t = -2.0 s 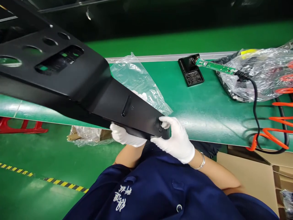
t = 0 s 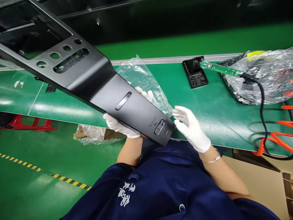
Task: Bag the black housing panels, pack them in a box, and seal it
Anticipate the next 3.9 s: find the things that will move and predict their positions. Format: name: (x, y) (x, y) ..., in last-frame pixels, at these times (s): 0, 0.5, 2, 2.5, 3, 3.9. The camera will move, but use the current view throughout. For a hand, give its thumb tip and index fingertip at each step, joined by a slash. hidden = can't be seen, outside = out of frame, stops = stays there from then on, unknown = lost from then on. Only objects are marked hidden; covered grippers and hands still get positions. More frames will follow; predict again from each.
black housing panel: (98, 86) (128, 81) (137, 85) (112, 69) (153, 69) (199, 107)
left hand: (108, 111)/(132, 86) (125, 83)/(138, 79) (121, 83)/(135, 84) (74, 67)/(109, 61) (127, 77)/(124, 78) (150, 98)/(145, 83)
right hand: (170, 125)/(170, 111) (163, 137)/(166, 133) (176, 134)/(174, 137) unknown

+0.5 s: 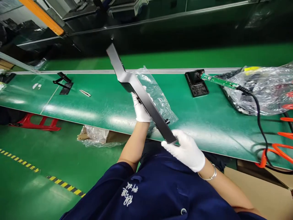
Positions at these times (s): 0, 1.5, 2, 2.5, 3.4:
black housing panel: (136, 89) (144, 92) (126, 79) (159, 80) (199, 115)
left hand: (133, 90)/(145, 87) (130, 90)/(142, 91) (98, 77)/(123, 72) (137, 86)/(133, 86) (155, 104)/(151, 91)
right hand: (165, 141)/(168, 138) (177, 139)/(176, 143) unknown

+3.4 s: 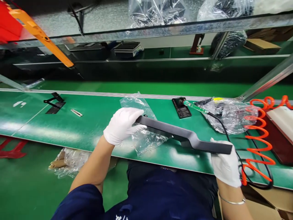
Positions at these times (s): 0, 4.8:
black housing panel: (183, 134) (157, 131)
clear plastic bag: (144, 131) (157, 131)
left hand: (147, 126)/(143, 115) (159, 132)/(159, 130)
right hand: (215, 148)/(221, 144) (176, 142)/(171, 139)

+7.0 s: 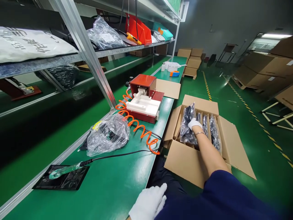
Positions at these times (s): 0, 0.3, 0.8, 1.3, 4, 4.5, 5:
black housing panel: (187, 123) (182, 121) (185, 123) (186, 123) hidden hidden (181, 124)
clear plastic bag: (187, 123) (182, 121) (185, 123) (186, 123) hidden hidden (181, 124)
right hand: (189, 125)/(194, 119) (183, 123)/(187, 116) (186, 126)/(192, 120) (182, 126)/(185, 125) unknown

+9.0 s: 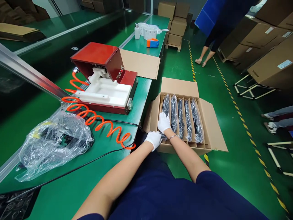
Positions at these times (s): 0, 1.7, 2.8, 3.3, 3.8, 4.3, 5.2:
black housing panel: (165, 113) (164, 117) (164, 117) (164, 117) (164, 117) (165, 112) (158, 126)
clear plastic bag: (165, 113) (164, 117) (164, 117) (164, 117) (164, 117) (165, 112) (157, 130)

